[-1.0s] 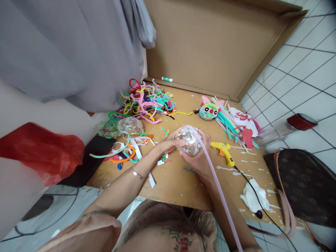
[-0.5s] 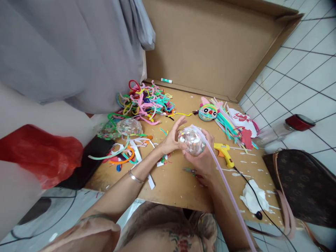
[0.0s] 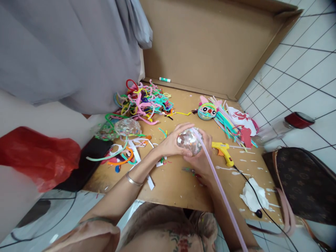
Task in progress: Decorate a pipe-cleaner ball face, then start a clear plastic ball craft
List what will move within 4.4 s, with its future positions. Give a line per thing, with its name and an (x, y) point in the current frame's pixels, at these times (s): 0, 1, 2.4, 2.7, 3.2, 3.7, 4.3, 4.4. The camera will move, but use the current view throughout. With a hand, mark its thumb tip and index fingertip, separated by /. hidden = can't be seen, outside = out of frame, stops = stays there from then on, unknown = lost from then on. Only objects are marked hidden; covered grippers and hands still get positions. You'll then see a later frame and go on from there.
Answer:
long pink pipe cleaner: (219, 185) (224, 186) (251, 123) (250, 114) (251, 116) (250, 115) (250, 113) (250, 105)
left hand: (194, 158)/(195, 125) (193, 151)/(192, 128) (189, 141)/(188, 126) (189, 141)/(188, 125) (189, 142)/(186, 126) (189, 139)/(187, 127) stops
right hand: (185, 149)/(197, 130) (182, 147)/(195, 129) (179, 149)/(193, 129) (178, 149)/(194, 129) (176, 149)/(195, 128) (174, 150)/(196, 127) (178, 148)/(194, 130) (178, 148)/(194, 130)

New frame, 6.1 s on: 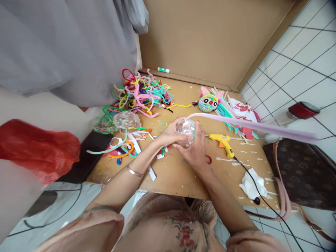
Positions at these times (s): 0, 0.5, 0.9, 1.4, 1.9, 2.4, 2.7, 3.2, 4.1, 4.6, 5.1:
long pink pipe cleaner: (247, 125) (223, 122) (254, 125) (256, 122) (257, 141) (259, 143) (261, 130) (261, 125) (256, 123) (251, 149) (248, 163)
yellow hot glue gun: (224, 141) (224, 141) (224, 141) (224, 141) (224, 141) (224, 141) (224, 141) (224, 141) (225, 119) (223, 123) (221, 123)
left hand: (192, 139)/(188, 121) (193, 140)/(190, 121) (183, 136)/(191, 121) (183, 136)/(192, 119) (183, 136)/(190, 117) (183, 138)/(191, 117) (184, 136)/(190, 117) (181, 131)/(184, 112) (179, 134)/(187, 115) (182, 138)/(191, 123) (183, 140)/(191, 123)
right hand: (174, 142)/(195, 122) (178, 140)/(194, 123) (179, 141)/(195, 123) (179, 142)/(199, 124) (178, 141)/(198, 124) (179, 141)/(198, 124) (177, 142)/(199, 123) (193, 143)/(215, 126) (219, 127)/(224, 124) (214, 130)/(220, 124) (214, 131)/(219, 128)

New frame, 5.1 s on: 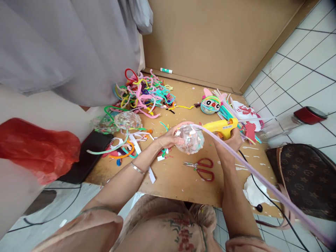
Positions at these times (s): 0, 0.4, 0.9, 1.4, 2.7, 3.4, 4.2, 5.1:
long pink pipe cleaner: (252, 170) (252, 176) (258, 169) (259, 166) (259, 176) (260, 177) (267, 167) (261, 175)

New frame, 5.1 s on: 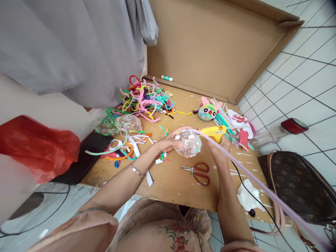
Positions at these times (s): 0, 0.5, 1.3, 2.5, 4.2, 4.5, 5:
long pink pipe cleaner: (252, 178) (242, 181) (258, 169) (257, 166) (253, 168) (242, 151) (240, 160)
yellow hot glue gun: (216, 132) (216, 132) (216, 132) (216, 131) (212, 139) (209, 140) hidden
right hand: (209, 139)/(213, 140) (208, 139)/(214, 140) (210, 140)/(214, 139) (210, 140)/(214, 139) (208, 141)/(217, 139) (202, 139)/(207, 127) (204, 139)/(199, 138)

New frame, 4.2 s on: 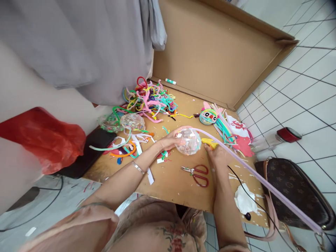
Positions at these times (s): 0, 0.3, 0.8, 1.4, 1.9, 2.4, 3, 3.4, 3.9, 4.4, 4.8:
long pink pipe cleaner: (251, 170) (241, 154) (239, 163) (239, 172) (245, 177) (245, 181) (240, 185) (220, 194) (210, 193) (190, 179) (191, 178)
yellow hot glue gun: (211, 143) (210, 142) hidden hidden hidden hidden hidden (218, 145) stops
right hand: (208, 144)/(216, 143) (204, 141)/(209, 130) (206, 141)/(201, 140) (203, 144)/(196, 142) (201, 144)/(195, 143) (199, 144)/(195, 143) (199, 144)/(194, 143) (197, 144)/(194, 143) (194, 148)/(195, 141) (184, 155)/(193, 139) (182, 155)/(193, 137)

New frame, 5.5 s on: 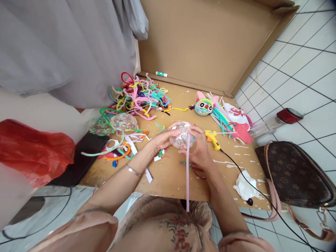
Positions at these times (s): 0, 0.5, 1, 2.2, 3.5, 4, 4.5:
long pink pipe cleaner: (187, 171) (188, 169) (187, 171) (186, 171) (196, 174) (200, 174) (206, 173)
left hand: (181, 132)/(184, 125) (182, 134)/(185, 123) (181, 139)/(188, 122) (179, 137)/(188, 122) (175, 143)/(185, 112) (184, 157)/(194, 125) (184, 158)/(192, 126)
right hand: (178, 149)/(186, 131) (177, 148)/(189, 132) (179, 148)/(189, 138) (179, 147)/(189, 135) (181, 148)/(193, 131) (177, 151)/(187, 131) (177, 150)/(188, 129)

